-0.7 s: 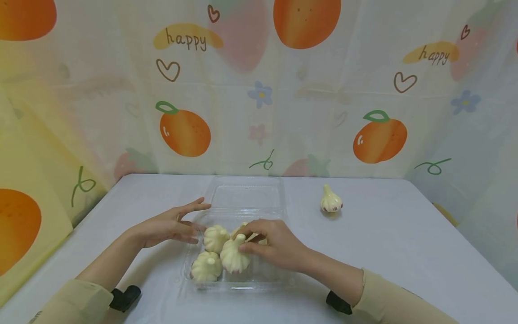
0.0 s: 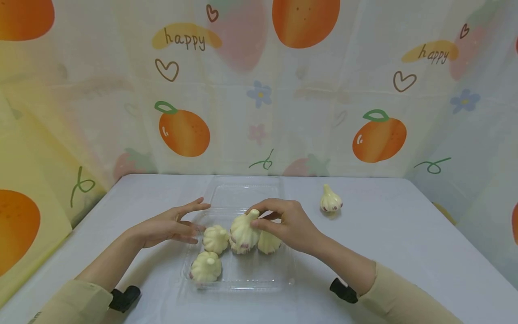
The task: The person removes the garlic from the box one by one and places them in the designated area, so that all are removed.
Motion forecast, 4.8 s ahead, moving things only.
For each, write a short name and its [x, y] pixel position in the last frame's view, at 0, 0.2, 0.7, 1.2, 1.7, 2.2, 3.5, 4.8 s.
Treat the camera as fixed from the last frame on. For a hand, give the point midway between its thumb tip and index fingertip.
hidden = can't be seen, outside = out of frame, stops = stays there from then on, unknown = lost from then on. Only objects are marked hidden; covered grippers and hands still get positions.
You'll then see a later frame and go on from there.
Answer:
white garlic bulb: [244, 231] [250, 220] [268, 196] [292, 178] [319, 171] [338, 172] [356, 191] [355, 201]
right hand: [245, 220] [250, 211] [270, 188] [294, 170] [319, 163] [339, 164] [357, 182] [354, 192]

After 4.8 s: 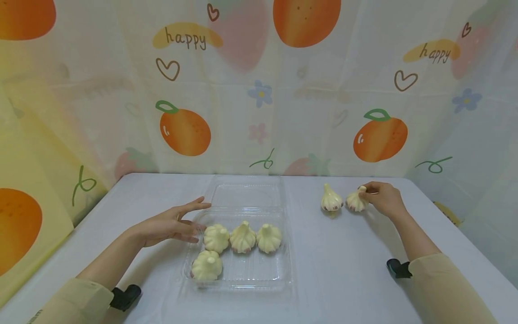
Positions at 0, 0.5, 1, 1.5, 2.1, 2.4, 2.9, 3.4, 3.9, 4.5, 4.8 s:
right hand: [355, 192] [354, 194] [354, 194] [353, 193] [349, 188] [350, 181] [341, 176] [323, 177] [301, 188] [270, 208] [257, 218]

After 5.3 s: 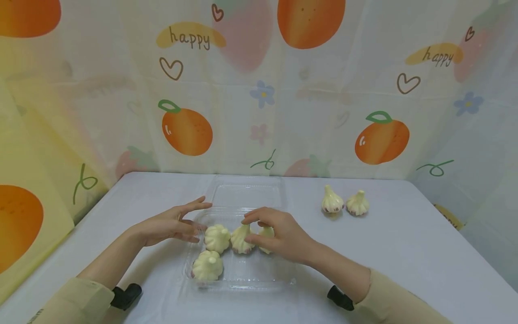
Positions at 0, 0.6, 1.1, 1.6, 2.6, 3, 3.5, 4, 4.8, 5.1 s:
garlic bulb with purple patches: [208, 266] [208, 266] [208, 266] [208, 266] [206, 266] [208, 265] [212, 258] [219, 245] [237, 212] [248, 201]
right hand: [240, 232] [221, 248] [210, 255] [205, 260] [206, 261] [206, 254] [211, 245] [219, 234] [240, 201] [251, 192]

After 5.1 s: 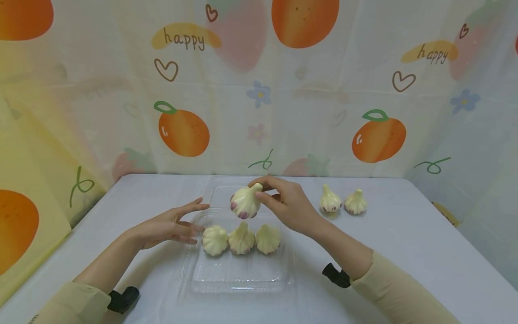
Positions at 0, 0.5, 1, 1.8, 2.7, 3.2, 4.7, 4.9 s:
garlic bulb with purple patches: [245, 202] [271, 181] [294, 171] [338, 165] [376, 179] [386, 190] [383, 202] [383, 202]
right hand: [247, 192] [274, 172] [297, 162] [342, 157] [380, 172] [392, 184] [388, 194] [387, 195]

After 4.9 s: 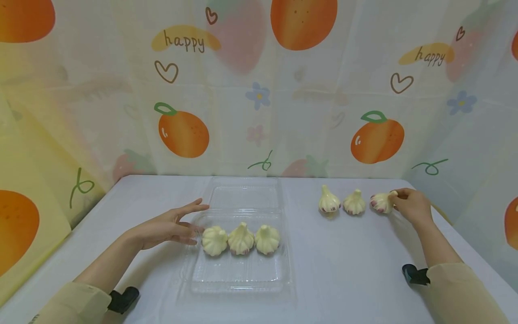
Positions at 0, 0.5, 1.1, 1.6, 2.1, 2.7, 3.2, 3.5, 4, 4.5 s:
right hand: [386, 195] [384, 194] [383, 193] [382, 193] [380, 192] [380, 191] [378, 179] [368, 176] [344, 177] [311, 186]

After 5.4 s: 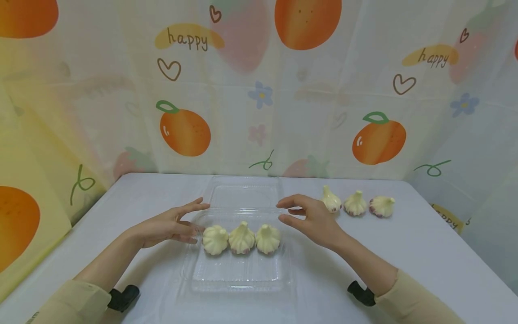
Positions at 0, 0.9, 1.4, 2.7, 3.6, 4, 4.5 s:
white garlic bulb: [268, 238] [268, 238] [268, 238] [267, 238] [266, 229] [269, 222] [275, 217]
right hand: [273, 212] [258, 225] [258, 228] [259, 228] [262, 219] [266, 213] [273, 207]

